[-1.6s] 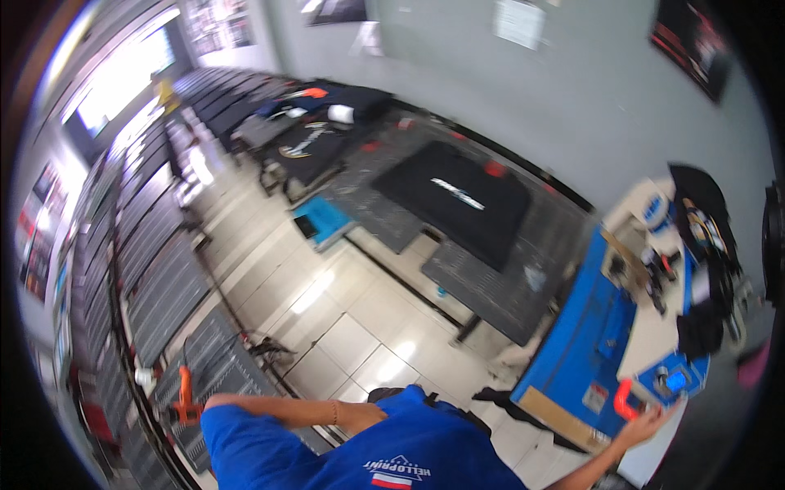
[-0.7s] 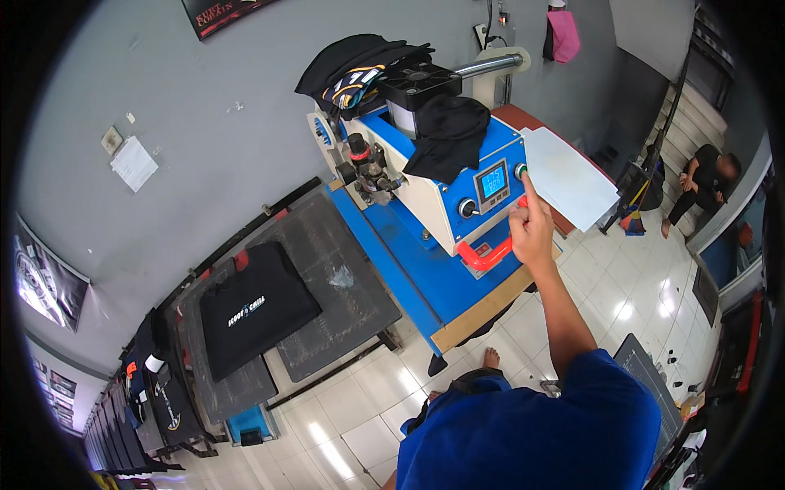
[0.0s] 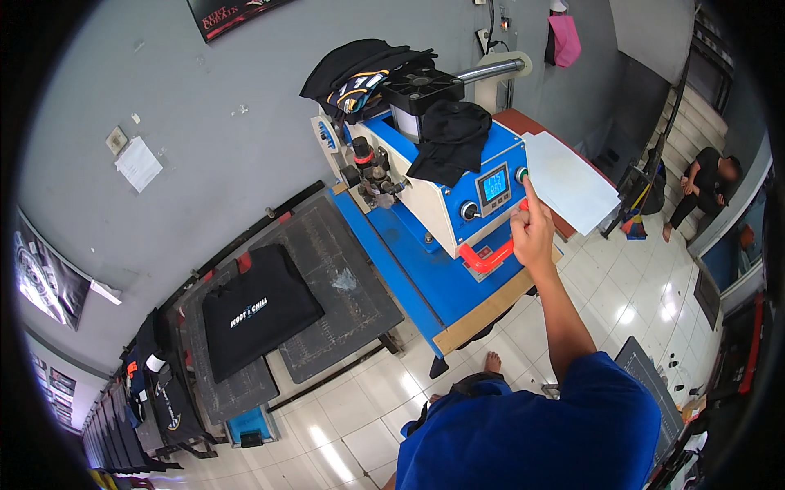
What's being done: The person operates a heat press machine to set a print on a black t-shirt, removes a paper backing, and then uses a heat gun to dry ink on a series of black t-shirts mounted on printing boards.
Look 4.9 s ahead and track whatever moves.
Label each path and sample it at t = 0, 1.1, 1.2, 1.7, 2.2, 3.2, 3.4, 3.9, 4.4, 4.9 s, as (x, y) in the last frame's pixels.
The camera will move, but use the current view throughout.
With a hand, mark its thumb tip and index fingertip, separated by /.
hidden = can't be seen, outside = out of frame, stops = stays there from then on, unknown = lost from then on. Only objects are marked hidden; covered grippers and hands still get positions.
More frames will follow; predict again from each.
left hand: (429, 430)/(428, 424) (431, 430)/(431, 424) (431, 431)/(431, 424) (432, 431)/(431, 424) (432, 433)/(431, 426) (432, 483)/(434, 472) (436, 483)/(437, 470) (426, 471)/(426, 462) (427, 440)/(427, 431) (426, 448)/(428, 439)

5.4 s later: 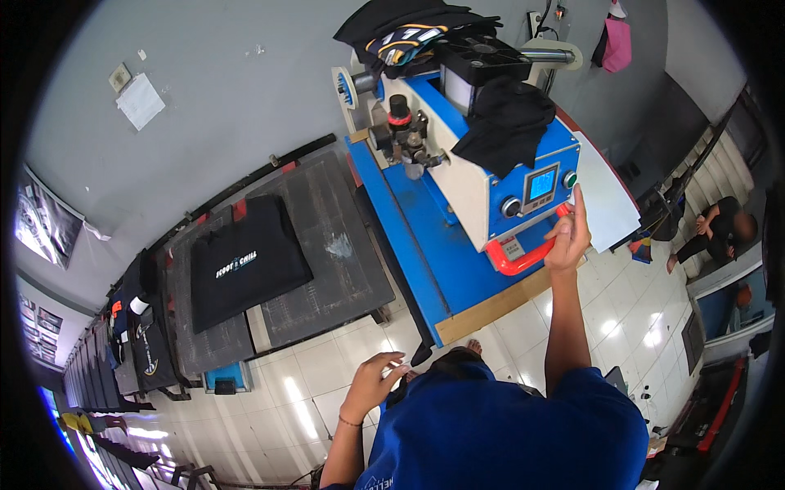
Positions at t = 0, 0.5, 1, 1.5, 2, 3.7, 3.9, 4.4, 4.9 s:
blue heat press head with red handle: (472, 196) (534, 165) (572, 142) (585, 137) (579, 131) stops
white paper sheet: hidden (436, 220) (465, 209) (466, 207) (472, 249) (595, 446) stops
black printed t-shirt: (402, 288) (402, 288) (402, 288) (402, 288) (402, 288) (456, 252) (461, 245) (300, 344) (219, 246)
left hand: (407, 369)/(403, 358) (437, 322)/(432, 310) (447, 277)/(420, 277) (436, 279)/(425, 284) (475, 325)/(474, 331) (419, 369)/(425, 362) (411, 371)/(416, 363) (189, 400)/(180, 367) (91, 272)/(95, 266)
right hand: (565, 222)/(578, 185) (615, 186)/(624, 162) (607, 183)/(613, 177) (615, 174)/(628, 168) (535, 293)/(528, 313) (598, 334)/(592, 325) (568, 265)/(549, 265) (630, 246)/(612, 211) (243, 115)/(239, 119)

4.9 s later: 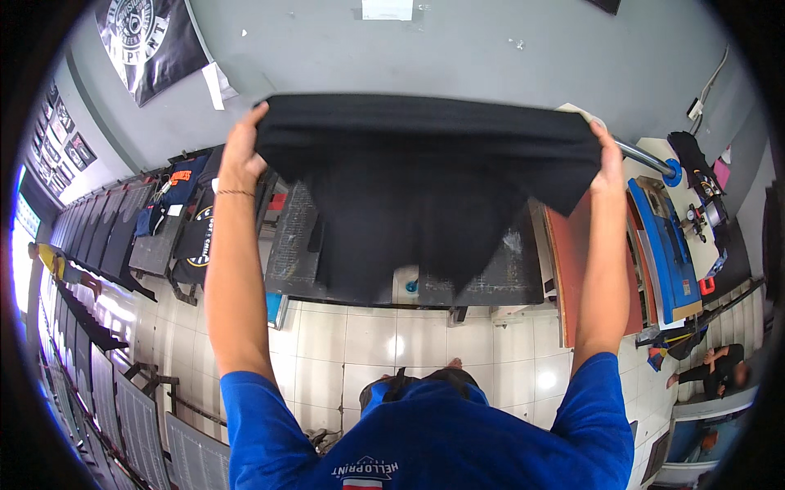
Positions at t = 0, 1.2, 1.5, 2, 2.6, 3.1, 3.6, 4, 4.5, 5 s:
black printed t-shirt: (420, 184) (404, 262) (383, 266) (383, 266) hidden hidden hidden hidden hidden hidden
orange heat gun: hidden hidden outside outside outside (153, 395) (96, 313) (73, 306) (63, 333) (67, 349)
power cord with white plug: hidden hidden outside outside outside outside (86, 422) hidden (72, 374) (71, 377)
left hand: (268, 106)/(278, 105) (303, 340)/(303, 342) (308, 385)/(307, 386) outside outside (209, 423)/(216, 418) (96, 371)/(103, 369) (70, 338)/(75, 338) (94, 348)/(99, 347) (101, 356)/(106, 355)
right hand: (591, 126)/(580, 122) (494, 346)/(497, 347) (457, 344)/(467, 343) (274, 410)/(273, 407) outside (164, 393)/(161, 389) (102, 317)/(101, 314) (78, 304)/(78, 305) (65, 325)/(68, 330) (66, 340)/(70, 344)

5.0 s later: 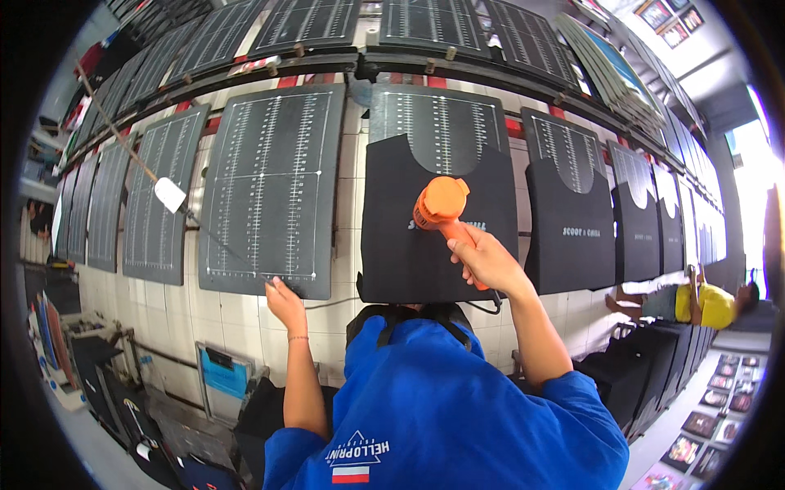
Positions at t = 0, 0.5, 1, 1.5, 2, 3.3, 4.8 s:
power cord with white plug: (171, 195) (200, 163) (199, 165) (188, 179) (199, 166) stops
right hand: (453, 242)/(448, 236) (455, 239)/(450, 234) (455, 241)/(451, 241) (454, 242)/(455, 250) (452, 244)/(451, 248) (466, 243)/(468, 251) (464, 244)/(465, 254)

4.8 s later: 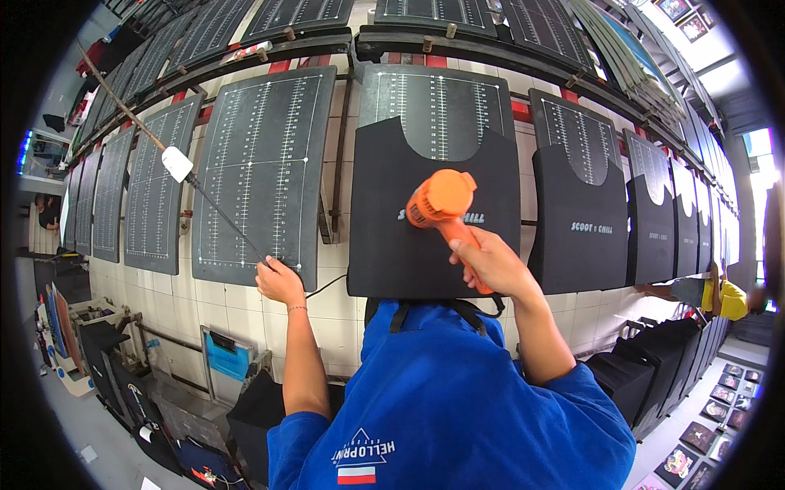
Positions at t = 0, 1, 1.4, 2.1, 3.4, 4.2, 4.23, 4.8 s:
orange heat gun: (444, 206) (442, 203) (472, 206) (484, 209) (501, 212) (519, 215) (520, 214) (527, 224)
right hand: (453, 241)/(456, 251) (452, 240)/(455, 251) (478, 241)/(477, 249) (489, 244)/(487, 250) (506, 247)/(503, 251) (519, 247)/(514, 254) (520, 248)/(515, 254) (521, 254)/(512, 261)

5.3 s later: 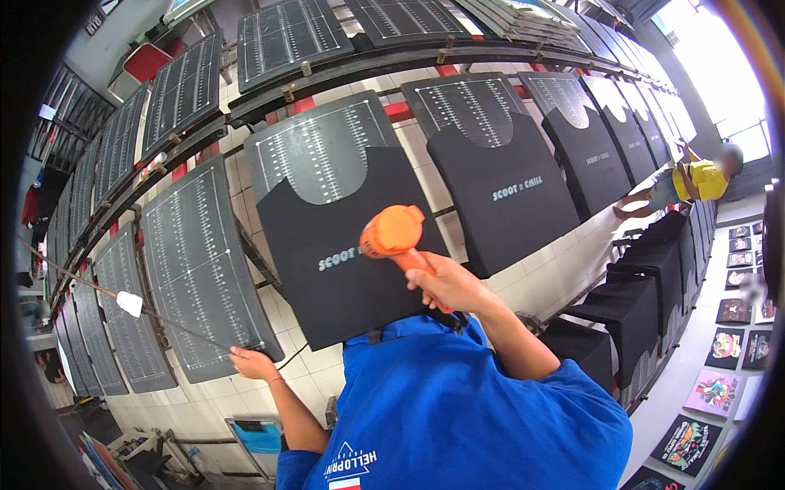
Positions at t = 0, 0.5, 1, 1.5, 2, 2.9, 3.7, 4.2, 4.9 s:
orange heat gun: (395, 239) (537, 176) (540, 176) (534, 171) (530, 177) (538, 172) (543, 172) (551, 166) (554, 165)
power cord with white plug: (130, 304) (152, 351) (238, 258) (213, 213) (197, 218) (198, 227) (196, 219) (196, 211) (202, 205)
left hand: (232, 349)/(239, 352) (331, 355)/(341, 352) (432, 290)/(442, 293) (420, 272)/(433, 279) (426, 271)/(431, 281) (423, 264)/(423, 273) (422, 264)/(421, 272) (422, 264)/(422, 274) (415, 269)/(409, 276)
right hand: (411, 272)/(412, 274) (551, 200)/(543, 207) (559, 194)/(551, 202) (552, 192)/(547, 201) (550, 198)/(546, 206) (555, 194)/(551, 202) (559, 192)/(556, 202) (565, 189)/(560, 196) (571, 185)/(565, 192)

